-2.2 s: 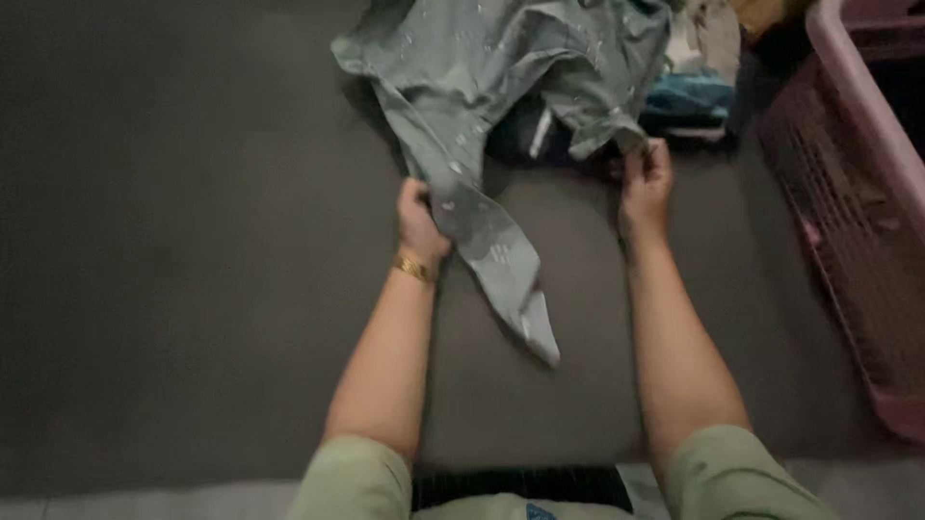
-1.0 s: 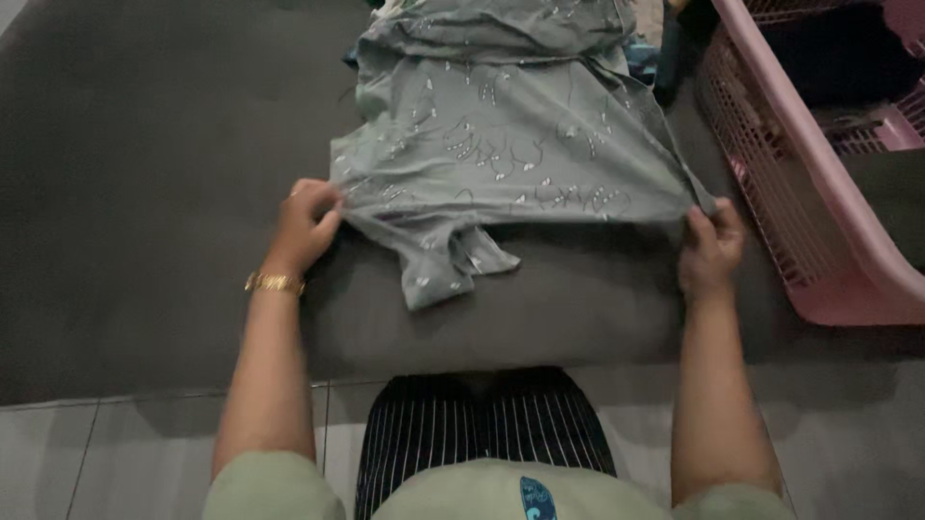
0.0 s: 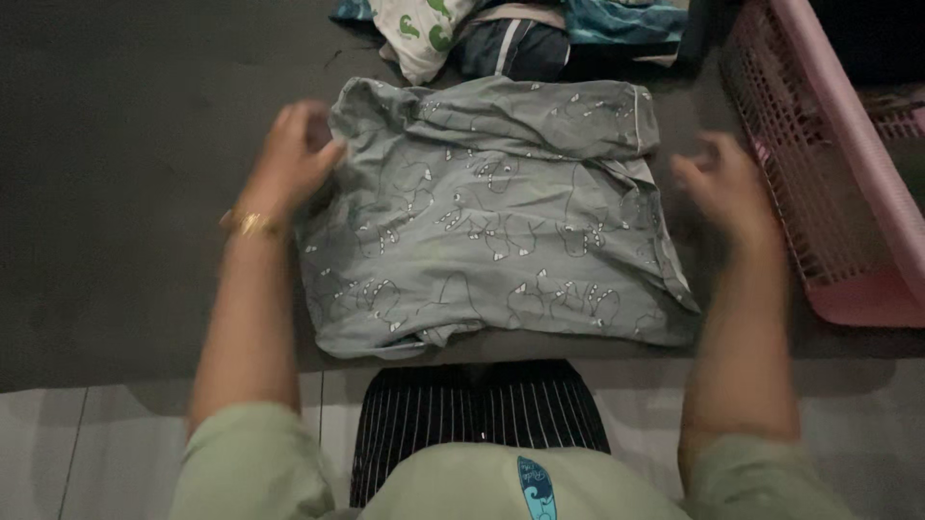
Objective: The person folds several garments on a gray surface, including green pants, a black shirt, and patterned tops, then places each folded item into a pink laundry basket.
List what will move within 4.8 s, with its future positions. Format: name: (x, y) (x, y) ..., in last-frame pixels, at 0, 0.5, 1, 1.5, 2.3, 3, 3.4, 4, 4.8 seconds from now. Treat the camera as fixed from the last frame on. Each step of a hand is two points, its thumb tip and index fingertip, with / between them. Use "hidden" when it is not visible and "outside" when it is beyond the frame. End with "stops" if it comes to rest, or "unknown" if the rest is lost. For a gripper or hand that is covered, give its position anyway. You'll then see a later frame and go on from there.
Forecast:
gray dinosaur long-sleeve shirt: (491, 224) (496, 212) (482, 223) (502, 226) (497, 227) (487, 199) (491, 196) (495, 192) (498, 175)
left hand: (342, 146)/(323, 118) (349, 76)/(340, 82) (339, 80)/(329, 85) (337, 78)/(329, 83) (355, 99)/(339, 78) (354, 228)/(326, 191) (370, 300)/(373, 291) (376, 302)/(372, 304) (345, 175)/(325, 179)
right hand: (674, 168)/(698, 145) (672, 15)/outside (621, 106)/(623, 98) (693, 92)/(684, 99) (659, 98)/(688, 76) (635, 230)/(658, 193) (668, 286)/(689, 289) (737, 283)/(722, 256) (663, 196)/(676, 188)

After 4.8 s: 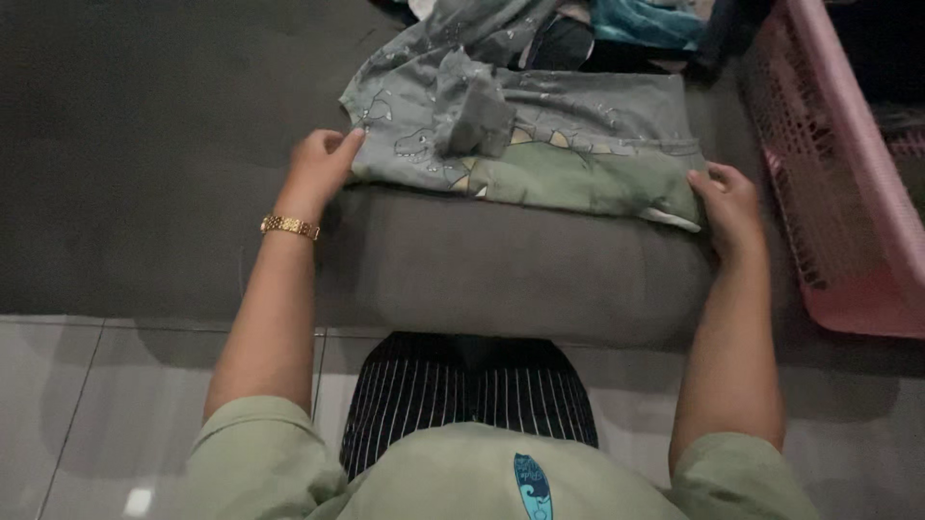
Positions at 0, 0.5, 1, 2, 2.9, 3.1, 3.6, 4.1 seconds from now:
gray dinosaur long-sleeve shirt: (520, 137) (516, 130) (512, 152) (487, 166) (518, 159) (512, 157) (528, 126) (519, 146)
left hand: (362, 129)/(341, 130) (314, 140)/(316, 152) (334, 225)/(316, 204) (454, 237)/(463, 203) (469, 225)/(453, 208) (452, 237)/(441, 222) (493, 184)/(487, 152) (399, 28)/(368, 14)
right hand: (691, 171)/(705, 163) (715, 175)/(738, 142) (700, 236)/(692, 195) (608, 82)/(615, 69) (719, 138)/(716, 142) (691, 202)/(682, 204) (532, 183)/(512, 153) (649, 70)/(645, 54)

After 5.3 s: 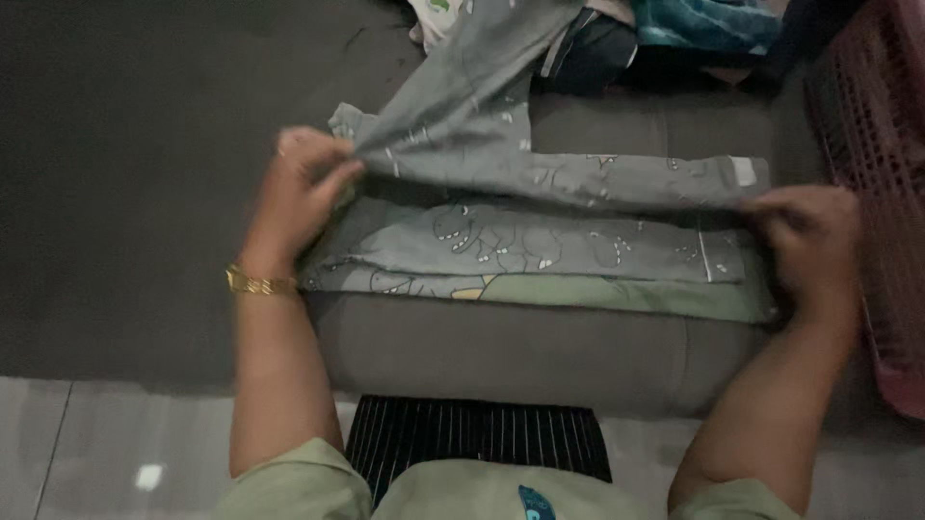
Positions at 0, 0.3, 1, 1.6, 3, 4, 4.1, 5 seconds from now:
gray dinosaur long-sleeve shirt: (535, 217) (525, 226) (505, 222) (536, 281) (586, 224) (416, 186) (417, 187) (437, 179)
left hand: (360, 173)/(354, 157) (368, 208)/(361, 200) (362, 218)/(353, 209) (491, 235)/(495, 252) (569, 277)/(560, 200) (354, 168)/(343, 139) (366, 164)/(318, 106) (297, 88)/(313, 108)
right hand: (768, 224)/(756, 211) (709, 178)/(705, 159) outside outside/(476, 519) (777, 193)/(779, 169) (455, 201)/(483, 153) (451, 199)/(483, 148) (517, 152)/(541, 146)

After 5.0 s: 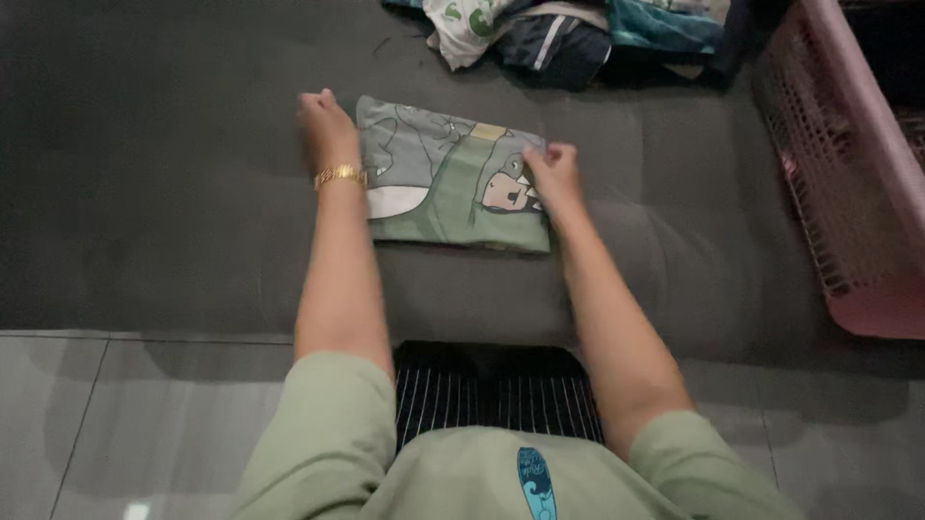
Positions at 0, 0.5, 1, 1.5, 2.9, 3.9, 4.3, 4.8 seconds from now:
gray dinosaur long-sleeve shirt: (451, 176) (473, 122) (491, 204) (485, 189) (631, 317) outside outside outside
left hand: (324, 92)/(338, 111) (335, 103)/(433, 90) (389, 182)/(379, 182) (393, 215)/(383, 197) (575, 272)/(588, 262) (921, 271)/(912, 270) (826, 287)/(816, 279) (907, 287)/(909, 268)
right hand: (526, 151)/(548, 146) (586, 158)/(583, 153) (602, 245)/(577, 229) (492, 227)/(511, 177) (675, 366)/(674, 289) outside outside outside

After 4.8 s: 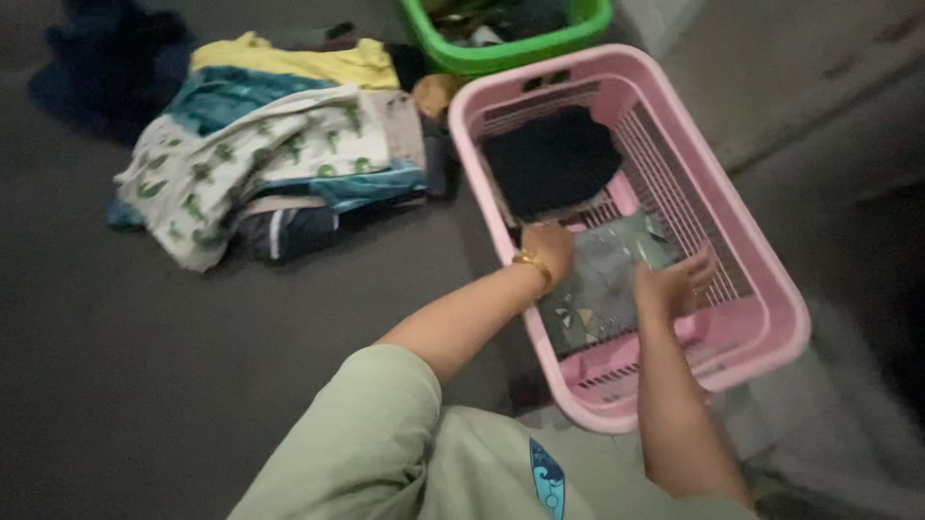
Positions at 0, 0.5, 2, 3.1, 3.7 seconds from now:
gray dinosaur long-sleeve shirt: (604, 282) (547, 241) stops
white shirt with green crocodile print: (246, 152) (246, 152) (375, 328) (347, 269) (370, 301)
left hand: (566, 241)/(564, 227) (304, 315)/(254, 291) (244, 377)/(251, 361) (234, 308)/(165, 294) (269, 435)/(280, 442)
right hand: (652, 254)/(681, 243) (392, 150)/(387, 138) (437, 355)/(435, 356) (403, 262)/(417, 225) (458, 353)/(451, 325)

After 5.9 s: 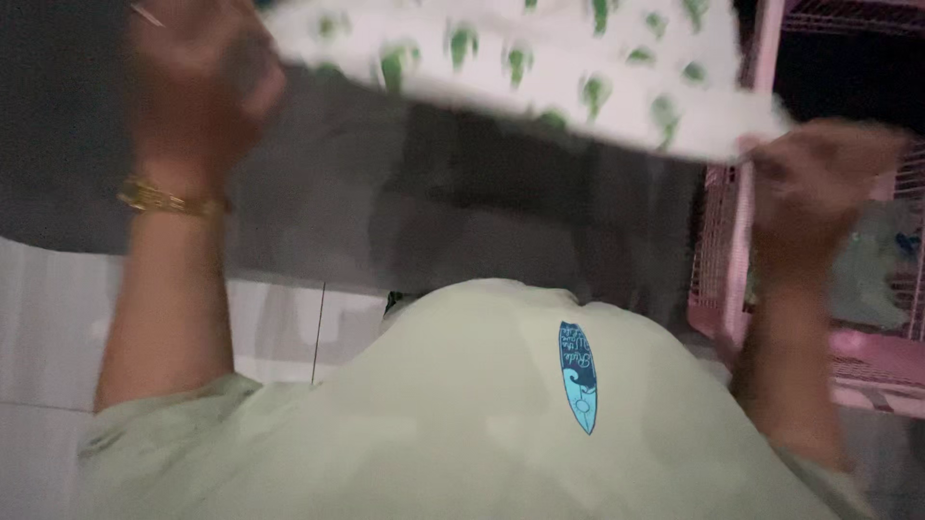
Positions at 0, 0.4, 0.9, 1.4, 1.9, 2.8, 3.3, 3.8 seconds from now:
white shirt with green crocodile print: (535, 58) (479, 162) (475, 172) (482, 183) (474, 181) (461, 194) (460, 187) (467, 189)
left hand: (275, 94)/(267, 84) (342, 230)/(341, 221) (418, 228)/(417, 191) (367, 149)/(362, 130) (339, 149)/(326, 132) (422, 209)/(398, 169) (420, 210)/(398, 170) (422, 211)/(402, 181)
right hand: (774, 167)/(767, 163) (598, 259)/(588, 249) (506, 253)/(497, 221) (590, 144)/(612, 133) (588, 134)/(600, 114) (412, 171)/(406, 150) (425, 134)/(419, 127) (436, 171)/(433, 163)

